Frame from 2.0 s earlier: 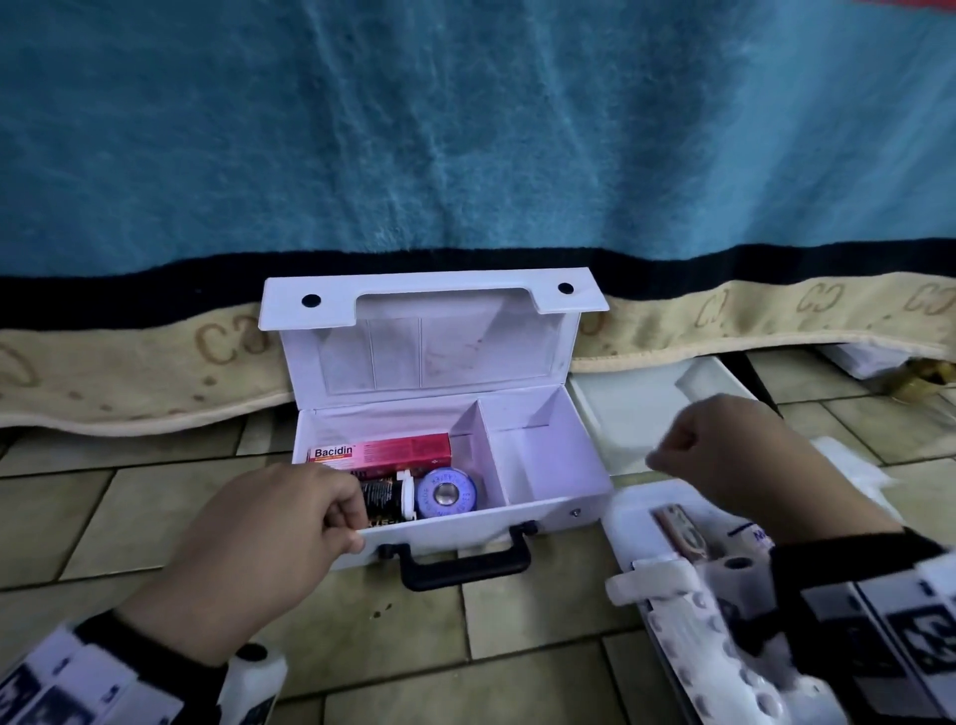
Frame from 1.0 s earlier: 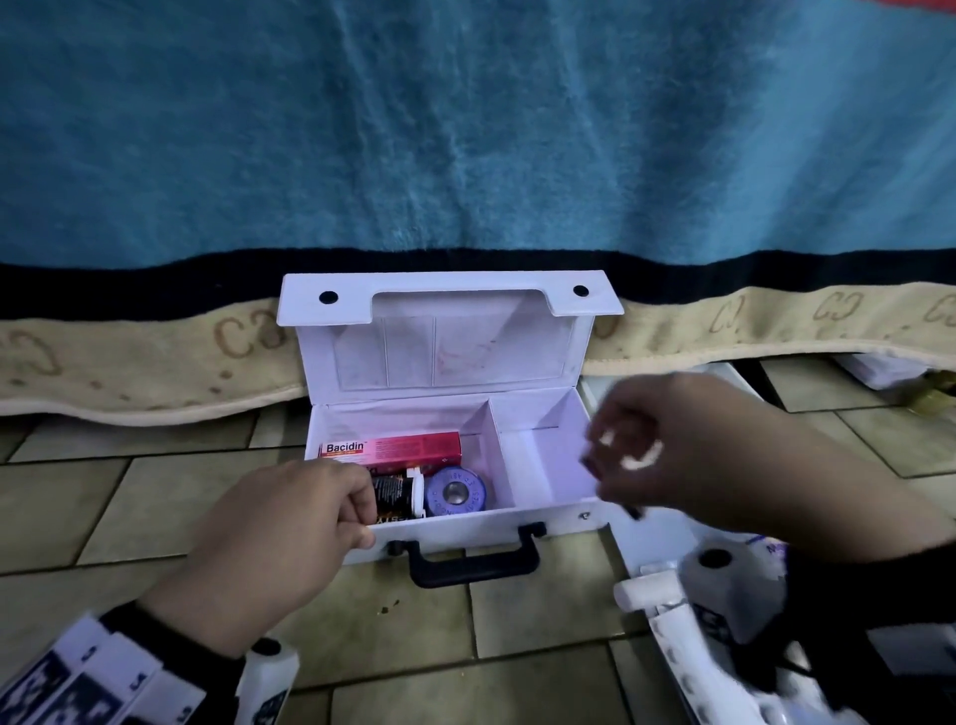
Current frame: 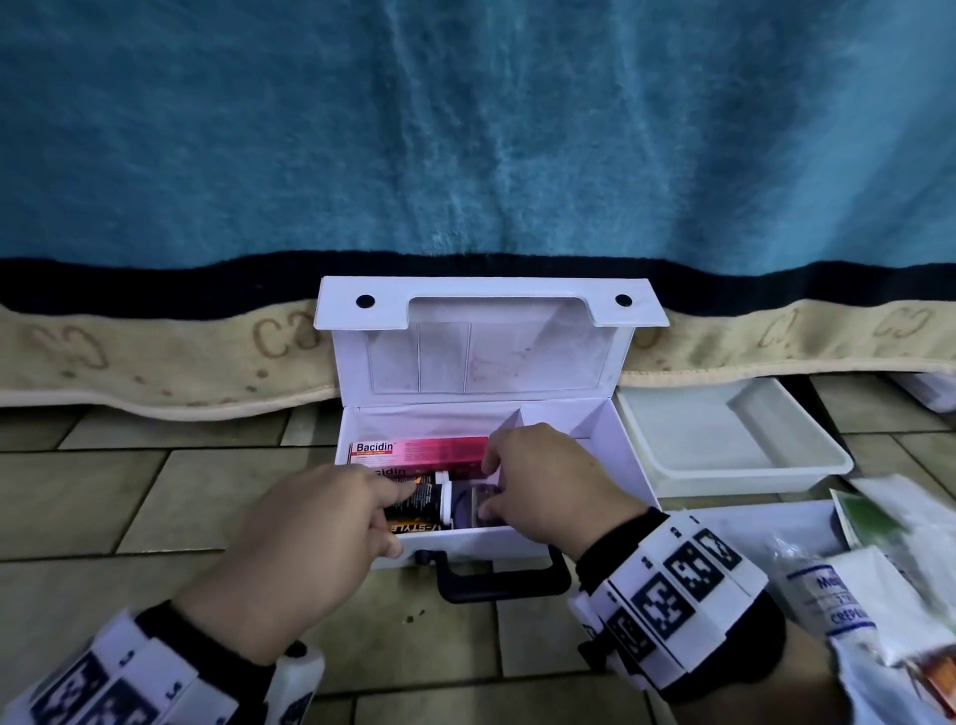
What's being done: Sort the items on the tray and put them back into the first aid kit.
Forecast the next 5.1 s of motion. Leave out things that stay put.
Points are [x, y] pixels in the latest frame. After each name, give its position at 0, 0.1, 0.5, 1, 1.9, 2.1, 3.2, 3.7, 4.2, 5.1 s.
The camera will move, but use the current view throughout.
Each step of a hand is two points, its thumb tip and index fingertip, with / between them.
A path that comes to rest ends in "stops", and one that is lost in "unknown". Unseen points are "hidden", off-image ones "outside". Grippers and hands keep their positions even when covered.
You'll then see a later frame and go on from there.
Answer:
blister pack of small round pills: [753, 710] [753, 710] [753, 710] [753, 710] [753, 710] [753, 710] [772, 542] [719, 474] [442, 333] [398, 411]
blister pack of oval pills: hidden hidden hidden hidden hidden hidden [753, 646] [866, 610] [653, 429] [442, 401]
left hand: [409, 515]/[434, 453] [408, 514]/[433, 452] [410, 514]/[435, 453] [407, 524]/[425, 467] outside outside/[703, 723] [742, 566]/[793, 593] [718, 504]/[771, 434] [472, 381]/[435, 380] [373, 386]/[383, 381]
right hand: [496, 493]/[489, 471] [485, 493]/[488, 465] [499, 476]/[453, 432] [563, 433]/[527, 407] [865, 711]/[876, 697] [853, 723]/[852, 695] [760, 667]/[759, 616] [869, 608]/[910, 579] [653, 443]/[669, 453] [486, 388]/[471, 392]

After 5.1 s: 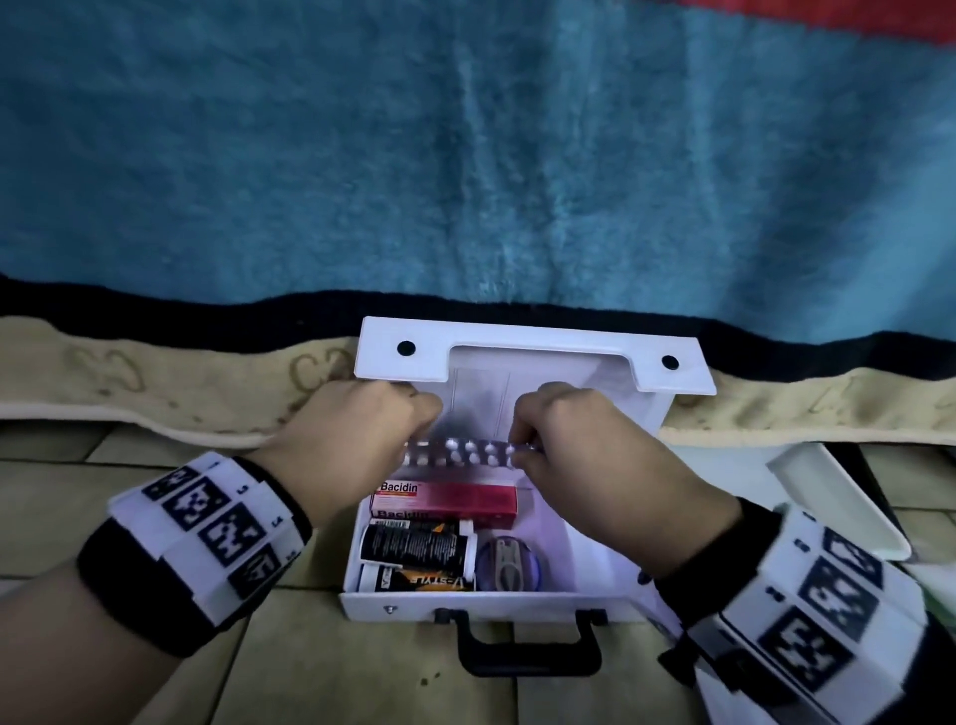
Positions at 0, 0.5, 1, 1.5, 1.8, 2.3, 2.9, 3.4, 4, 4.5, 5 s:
blister pack of oval pills: [475, 453] [437, 465] [425, 467] [420, 469] [433, 466] [421, 466] [425, 467] stops
crepe bandage roll with blue label: [894, 722] [894, 722] [894, 722] [894, 722] [894, 722] [894, 722] [894, 722] [894, 722] [877, 710] [894, 692] [654, 541]
left hand: [403, 426]/[414, 423] [379, 434]/[402, 439] [386, 455]/[396, 461] [387, 454]/[394, 445] [400, 460]/[402, 453] [384, 443]/[392, 440] [509, 445]/[485, 451] [584, 583]/[592, 570] [559, 577]/[573, 574] [568, 577]/[580, 571] [566, 583]/[563, 582]
right hand: [521, 441]/[505, 444] [477, 443]/[471, 452] [469, 436]/[459, 456] [446, 441]/[435, 447] [463, 428]/[449, 435] [462, 448]/[443, 455] [608, 451]/[591, 442] [888, 720]/[868, 682] outside/[885, 699] [925, 722]/[856, 693] [723, 575]/[647, 553]

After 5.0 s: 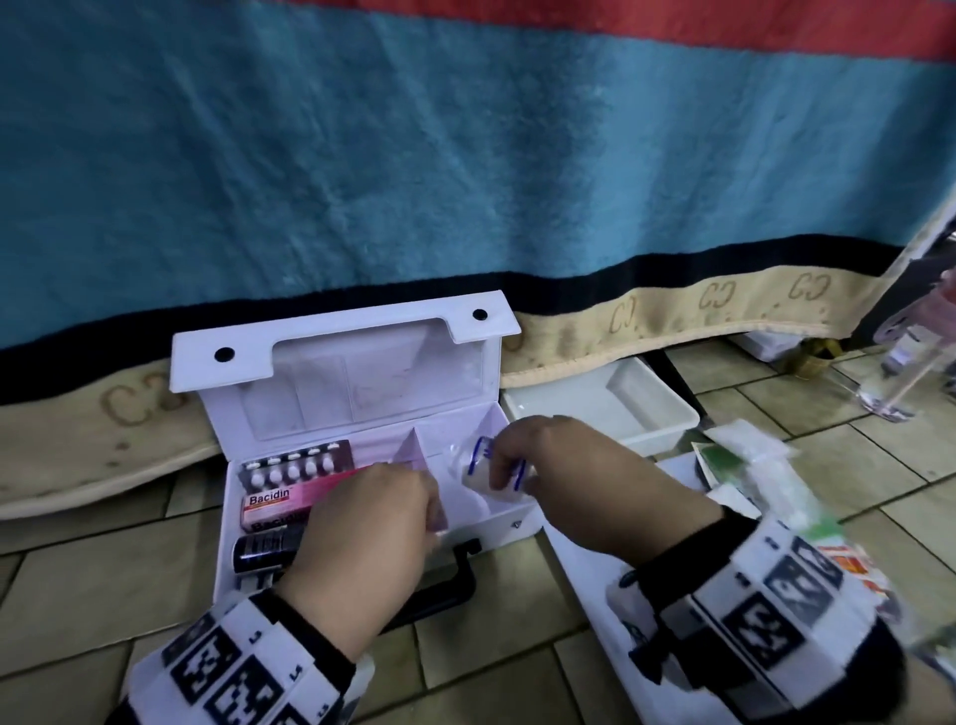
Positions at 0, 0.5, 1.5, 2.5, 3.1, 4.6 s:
crepe bandage roll with blue label: [493, 465] [474, 506] stops
large white gauze packet: [732, 502] [732, 502] [708, 517] [439, 440] [443, 460] [463, 469]
small white gauze packet: [748, 441] [748, 441] [748, 441] [748, 441] [748, 441] [634, 385]
right hand: [546, 473]/[487, 476] [505, 492]/[469, 481] [733, 532]/[732, 521] [487, 438]/[465, 432] [491, 460]/[468, 458] [644, 389]/[638, 391]

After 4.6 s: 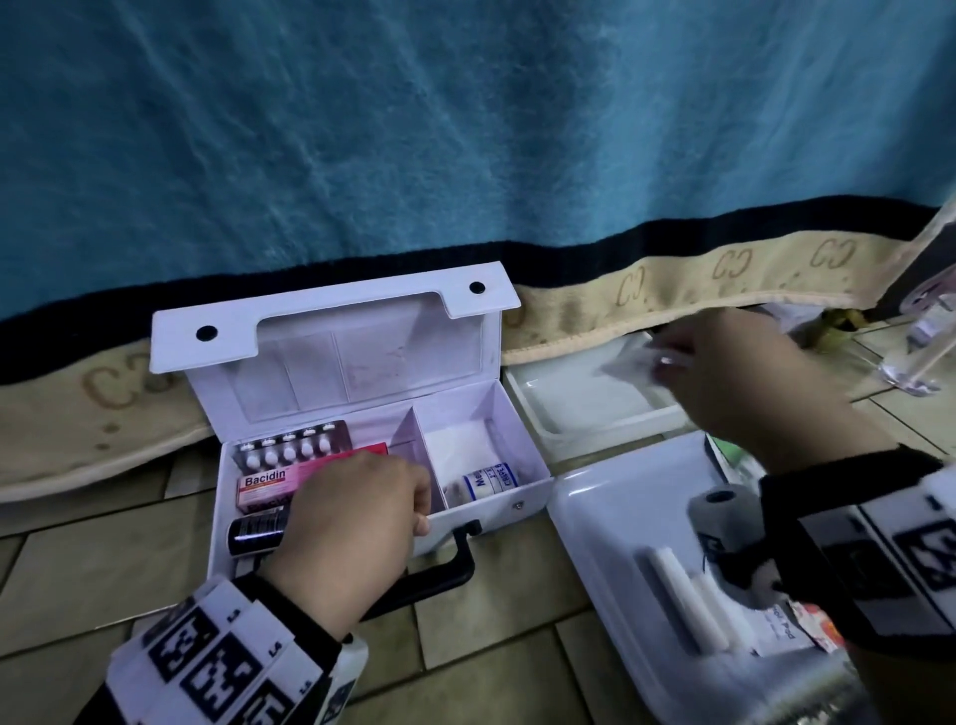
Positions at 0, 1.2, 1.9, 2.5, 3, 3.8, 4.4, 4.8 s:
small white gauze packet: [642, 360] [454, 439] [457, 431] stops
long white gauze roll: [687, 599] [687, 599] [687, 599] [587, 430] [537, 440] [476, 453] stops
short white gauze roll: [723, 608] [723, 608] [723, 608] hidden hidden hidden [642, 504] [472, 461]
right hand: [652, 365]/[647, 367] [482, 463]/[447, 455] [706, 577]/[707, 566] [608, 452]/[604, 440] [495, 459]/[475, 451] [683, 629]/[702, 608] [641, 525]/[653, 512] [492, 458]/[451, 443]

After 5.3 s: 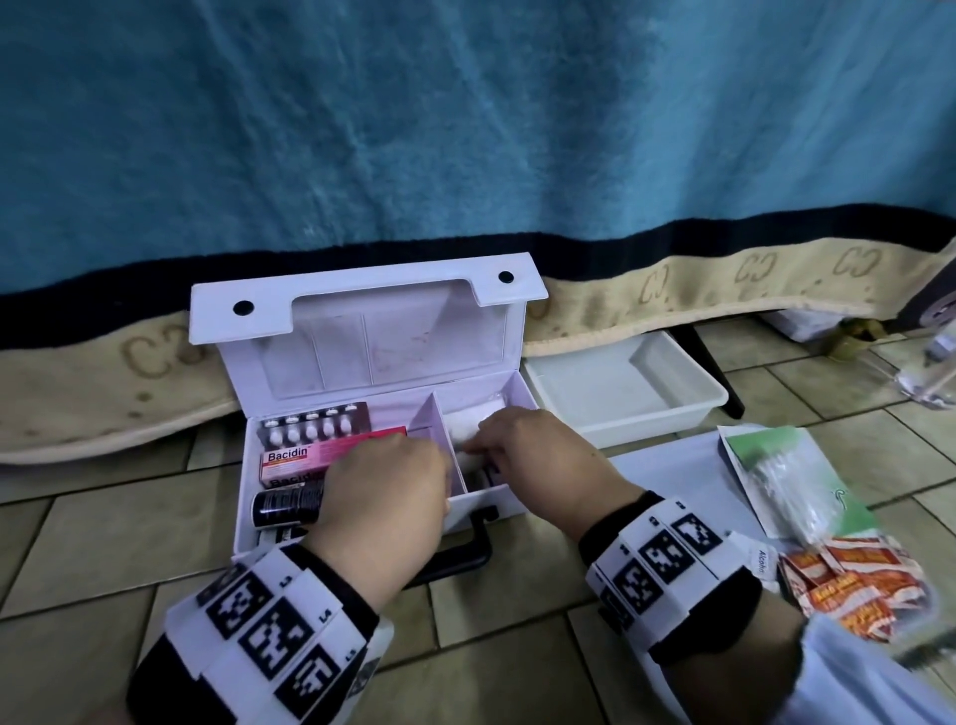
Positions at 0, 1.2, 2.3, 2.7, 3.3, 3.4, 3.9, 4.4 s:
green first aid guide booklet: [796, 483] [796, 483] [796, 483] [796, 483] [789, 478] [790, 478] [823, 447] [863, 361]
white printed card: [753, 492] [753, 492] [753, 492] [753, 492] [730, 455] [727, 454] [819, 421] [801, 368]
clear bag of cotton swabs: [796, 493] [796, 493] [796, 493] [796, 493] [796, 493] [796, 493] [799, 494] [871, 487]
left hand: [434, 491]/[434, 486] [437, 489]/[436, 489] [426, 488]/[429, 489] [537, 463]/[520, 472] [784, 508]/[755, 474] [789, 511]/[770, 465] [766, 509]/[774, 462] [838, 382]/[809, 374]
right hand: [498, 456]/[464, 477] [514, 448]/[472, 435] [571, 450]/[550, 409] [786, 513]/[769, 476] [831, 493]/[834, 475] [829, 495]/[833, 482] [864, 437]/[870, 445] [909, 358]/[923, 366]

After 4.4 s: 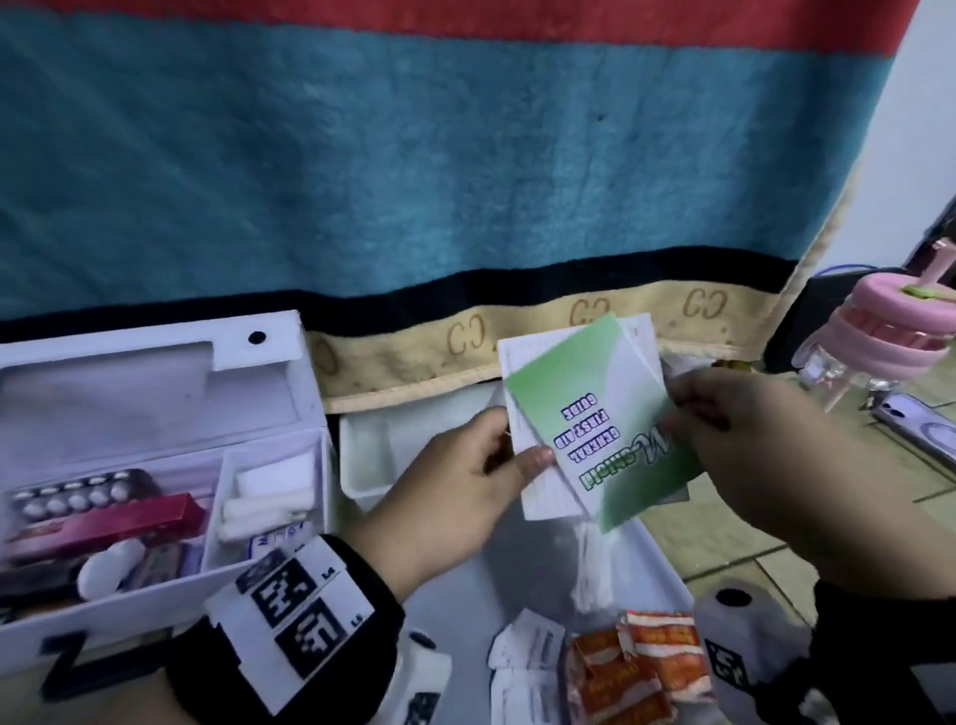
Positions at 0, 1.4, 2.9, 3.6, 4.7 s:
green first aid guide booklet: [602, 422] [49, 294] [54, 439] outside outside
white printed card: [568, 426] [69, 476] [72, 514] [154, 347] [160, 403]
white first aid case with black handle: [157, 478] [204, 472] [215, 475] [204, 478] [218, 476]
left hand: [563, 448]/[557, 436] outside outside outside outside/[8, 379]
right hand: [655, 417]/[651, 428] [70, 306]/[93, 314] [86, 386]/[42, 391] [162, 324]/[138, 332] [183, 388]/[142, 376]

